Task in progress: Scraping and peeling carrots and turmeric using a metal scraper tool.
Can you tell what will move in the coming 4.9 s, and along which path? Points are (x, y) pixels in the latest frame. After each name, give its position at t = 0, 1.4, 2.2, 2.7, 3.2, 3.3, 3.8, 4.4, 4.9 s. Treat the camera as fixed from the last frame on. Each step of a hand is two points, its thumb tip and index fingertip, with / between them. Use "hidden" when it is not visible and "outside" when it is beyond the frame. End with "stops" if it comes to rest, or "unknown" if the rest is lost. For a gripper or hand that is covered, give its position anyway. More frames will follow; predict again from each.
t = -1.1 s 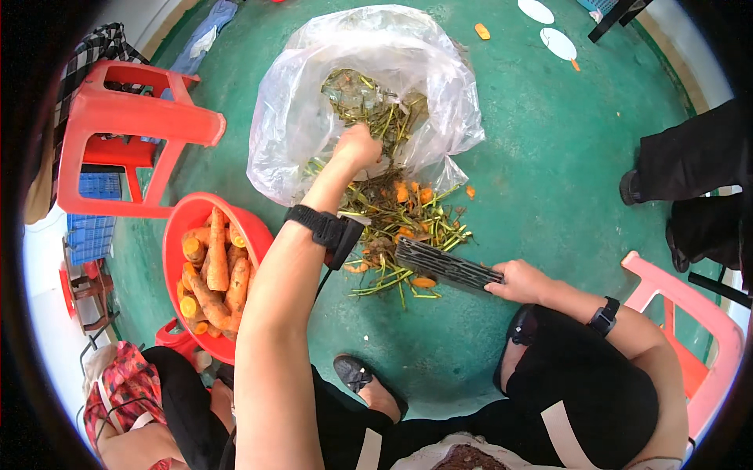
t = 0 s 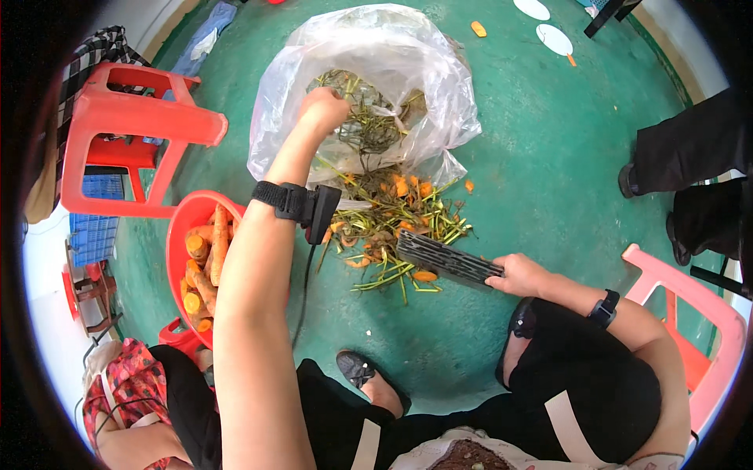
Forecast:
metal cleaver with patterned blade: (448, 260) (448, 260) (444, 259) (448, 258) (445, 259) (450, 256) (450, 253) (499, 203) (513, 197)
small bunch of wilted stems: (367, 123) (381, 117) (372, 123) (374, 121) (372, 130) stops
left hand: (339, 112)/(337, 109) (393, 137)/(375, 138) (350, 117)/(342, 122) (346, 111)/(353, 104) (300, 158)/(316, 147) (319, 173)/(336, 163) (338, 217)/(340, 218) (389, 250)/(364, 235) (338, 231)/(323, 221)
right hand: (489, 282)/(495, 275) (489, 284)/(494, 274) (484, 284)/(490, 273) (486, 284)/(494, 274) (484, 284)/(492, 274) (489, 283)/(497, 274) (492, 277)/(497, 273) (519, 245)/(528, 251) (528, 238)/(536, 244)

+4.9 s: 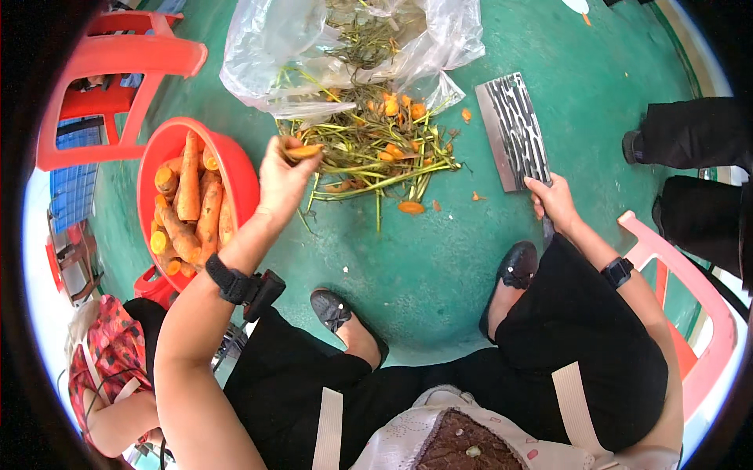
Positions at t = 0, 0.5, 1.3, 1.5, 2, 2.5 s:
metal cleaver with patterned blade: (514, 134) (505, 133) (481, 159) (467, 162) (466, 168) (456, 191)
left hand: (317, 153)/(301, 142) (378, 181)/(358, 136) (338, 123)/(299, 126) (341, 128)/(309, 126) (351, 130)/(308, 128) (429, 169)/(357, 165)
right hand: (527, 179)/(534, 187) (521, 180)/(528, 189) (495, 207)/(501, 211) (480, 212)/(485, 213) (481, 217)/(483, 218) (465, 229)/(467, 228)

